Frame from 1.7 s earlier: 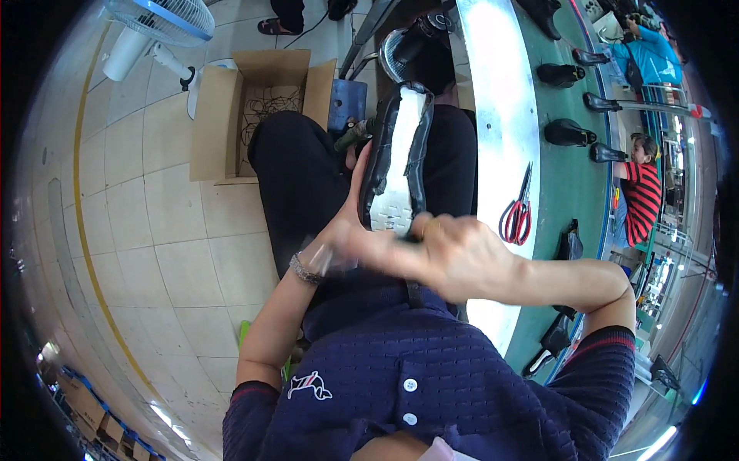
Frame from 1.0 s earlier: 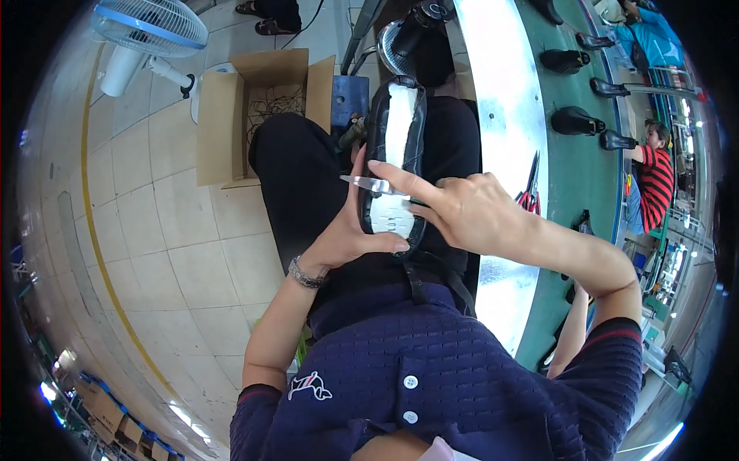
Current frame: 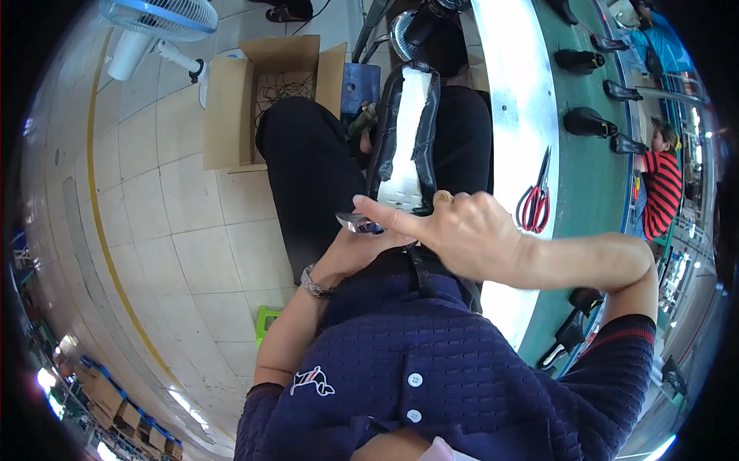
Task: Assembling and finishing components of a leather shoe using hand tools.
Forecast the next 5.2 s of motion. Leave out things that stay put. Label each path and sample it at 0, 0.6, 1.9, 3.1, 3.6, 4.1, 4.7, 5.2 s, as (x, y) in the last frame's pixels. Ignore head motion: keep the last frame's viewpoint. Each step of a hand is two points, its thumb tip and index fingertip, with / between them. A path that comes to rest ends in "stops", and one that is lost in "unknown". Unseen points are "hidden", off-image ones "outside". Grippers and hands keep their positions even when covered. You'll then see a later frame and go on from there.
black leather ankle boot with white insole: (405, 144) (387, 159) (578, 212) (582, 221) stops
black leather ankle boot with white insole: (589, 122) (589, 122) (589, 122) (514, 175) (379, 144) (386, 161) (404, 166) (406, 165)
green-handled lasting pliers: (390, 226) (480, 147) (548, 155) (548, 155) (506, 146) (502, 149) (464, 130) (456, 126)
black zip tie: hidden hidden hidden hidden hidden (381, 116) (405, 119) (406, 119)
left hand: (385, 241)/(383, 227) (403, 155)/(389, 128) (485, 196)/(458, 113) (497, 216)/(522, 123) (374, 211)/(347, 147) (398, 135)/(382, 124) (407, 80)/(413, 70) (402, 83)/(408, 72)
right hand: (419, 230)/(352, 208) (470, 176)/(487, 122) (570, 230)/(561, 229) (614, 137)/(603, 172) (503, 157)/(522, 143) (498, 159)/(486, 141) (475, 137)/(452, 107) (454, 150)/(446, 106)

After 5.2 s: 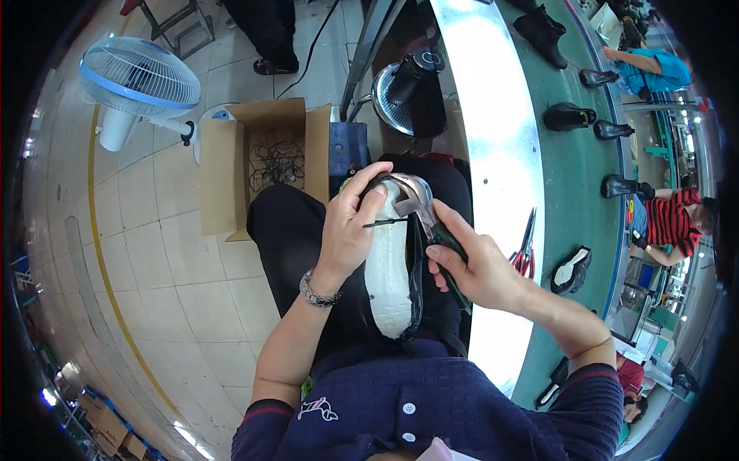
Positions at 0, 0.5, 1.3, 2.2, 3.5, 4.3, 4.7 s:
black leather ankle boot with white insole: (391, 256) (392, 255) (389, 252) (398, 265) (394, 265) (441, 274) (441, 274)
green-handled lasting pliers: (434, 228) (436, 221) (416, 186) (504, 216) stops
red-handled scissors: (525, 250) (525, 250) (525, 250) (520, 256) (435, 315) (527, 241) (547, 250)
black zip tie: (387, 221) (386, 220) (377, 211) (364, 216) (379, 217) (215, 166) hidden
left hand: (382, 187)/(389, 167) (383, 181)/(390, 164) (373, 187)/(377, 162) (353, 210)/(354, 163) (367, 218)/(361, 216) (209, 177)/(199, 164) (306, 184)/(296, 154)
right hand: (431, 254)/(426, 204) (447, 252)/(438, 202) (430, 214)/(417, 151) (509, 270)/(527, 260) (424, 318)/(425, 340) (494, 235)/(512, 217) (480, 242)/(484, 213)

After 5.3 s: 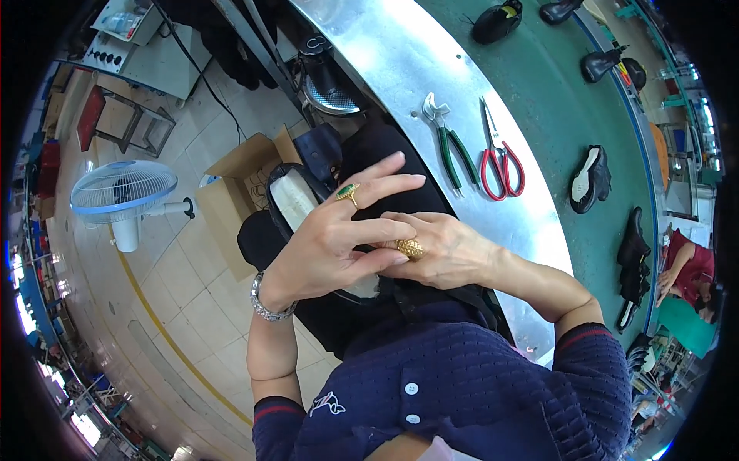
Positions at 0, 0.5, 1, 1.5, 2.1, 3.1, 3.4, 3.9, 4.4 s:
black leather ankle boot with white insole: (318, 225) (318, 225) (345, 198) (356, 159) (355, 157) (341, 158) (342, 156) (329, 153) (321, 154)
green-handled lasting pliers: (447, 141) (447, 141) (440, 128) (468, 155) (410, 174) (392, 158) (393, 153) (370, 85) (368, 93)
left hand: (399, 259)/(413, 234) (375, 237)/(356, 182) (385, 200)/(375, 170) (361, 146)/(360, 135) (366, 124)/(360, 124) (370, 179)/(343, 126) (372, 180)/(349, 135) (374, 170)/(355, 134) (370, 167)/(349, 132)
right hand: (399, 268)/(375, 264) (443, 148)/(457, 120) (439, 151)/(450, 122) (463, 163)/(446, 150) (405, 178)/(387, 173) (405, 182)/(392, 134) (415, 181)/(398, 132) (395, 119)/(387, 66) (396, 123)/(381, 75)

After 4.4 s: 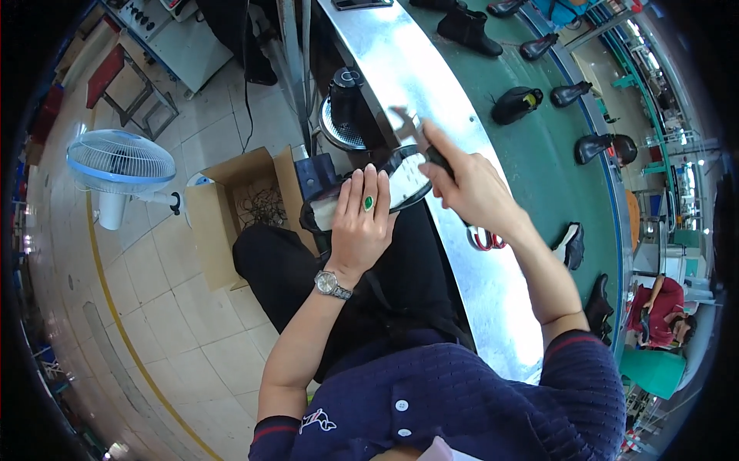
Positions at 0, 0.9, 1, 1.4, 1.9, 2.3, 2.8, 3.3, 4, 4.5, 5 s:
black leather ankle boot with white insole: (371, 190) (371, 192) (371, 193) (372, 190) (370, 192) (372, 187) (370, 194) (367, 227) (333, 261) (345, 258) (341, 256)
green-handled lasting pliers: (428, 150) (412, 175) (416, 162) (410, 180) (397, 174) (378, 190) (363, 189) (405, 179) (356, 271) (362, 282) (355, 263)
left hand: (391, 209)/(383, 174) (389, 207)/(381, 179) (389, 206)/(382, 180) (391, 205)/(386, 181) (355, 212)/(348, 175) (356, 216)/(350, 180) (352, 228)/(302, 169) (367, 263)/(290, 202) (310, 277)/(314, 283) (305, 260)/(326, 236) (327, 241)/(325, 212)
right hand: (428, 177)/(424, 131) (422, 197)/(412, 146) (421, 191)/(418, 140) (422, 197)/(410, 150) (404, 203)/(390, 145) (390, 204)/(381, 150) (371, 218)/(361, 163) (410, 203)/(402, 170) (378, 288)/(340, 255) (386, 294)/(343, 267) (384, 274)/(329, 249)

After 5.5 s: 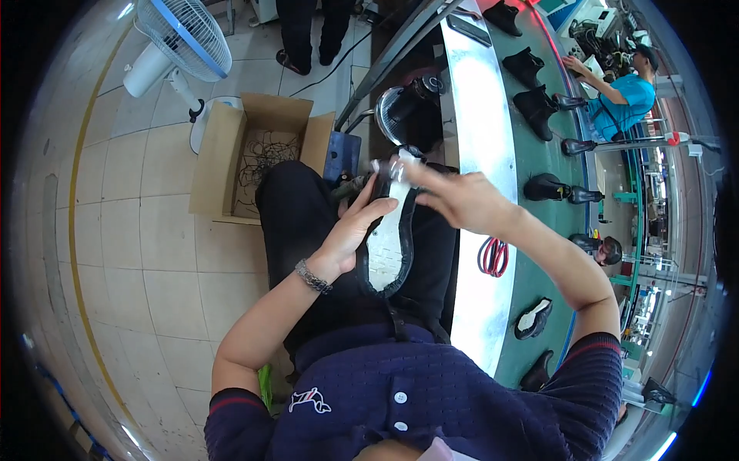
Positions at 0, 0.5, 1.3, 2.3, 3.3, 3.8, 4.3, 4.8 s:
black leather ankle boot with white insole: (389, 224) (388, 223) (390, 221) (386, 223) (383, 218) (378, 227) (378, 211) (540, 269)
green-handled lasting pliers: (418, 182) (408, 192) (415, 248) (383, 255) (397, 260) (444, 213) (490, 221) (490, 221)
left hand: (391, 202)/(380, 176) (396, 221)/(375, 178) (354, 219)/(376, 202) (390, 274)/(365, 206) (364, 290)/(341, 229) (375, 240)/(358, 204) (379, 226)/(367, 201) (450, 266)/(452, 230)
right hand: (425, 200)/(404, 155) (422, 215)/(397, 168) (444, 250)/(388, 242) (423, 252)/(370, 223) (409, 282)/(367, 248) (439, 238)/(447, 191) (443, 264)/(457, 214) (541, 283)/(547, 282)

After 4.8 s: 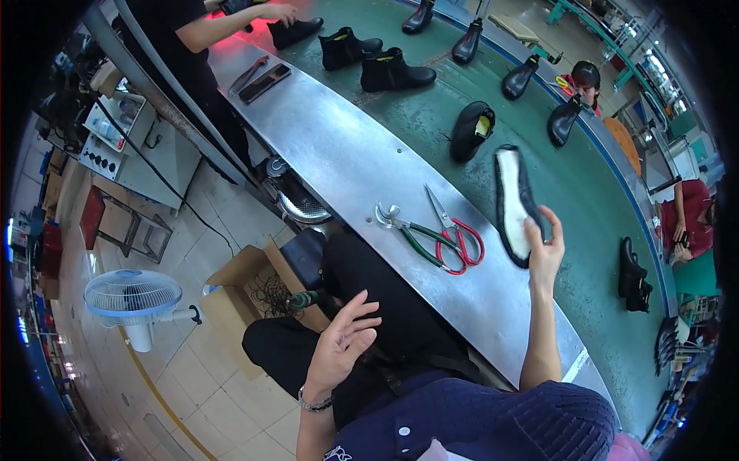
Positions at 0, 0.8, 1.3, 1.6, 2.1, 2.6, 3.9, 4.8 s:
black leather ankle boot with white insole: (516, 206) (538, 202) stops
black leather ankle boot with white insole: (471, 130) (475, 161) (347, 316) (301, 333) (310, 349) (319, 334) stops
green-handled lasting pliers: (411, 232) (411, 232) (410, 230) (410, 228) (395, 237) (314, 308) (315, 303) (261, 283)
left hand: (375, 336)/(364, 294) (366, 338)/(351, 300) (371, 358)/(323, 295) (340, 380)/(299, 345) (308, 338)/(301, 324) (283, 296)/(281, 278) stops
right hand: (525, 223)/(536, 210) (495, 125)/(495, 134) (339, 248)/(344, 253) (414, 240)/(416, 213) (402, 255)/(394, 245) (316, 311)/(308, 288) (323, 318)/(308, 279) (301, 297)/(243, 270)

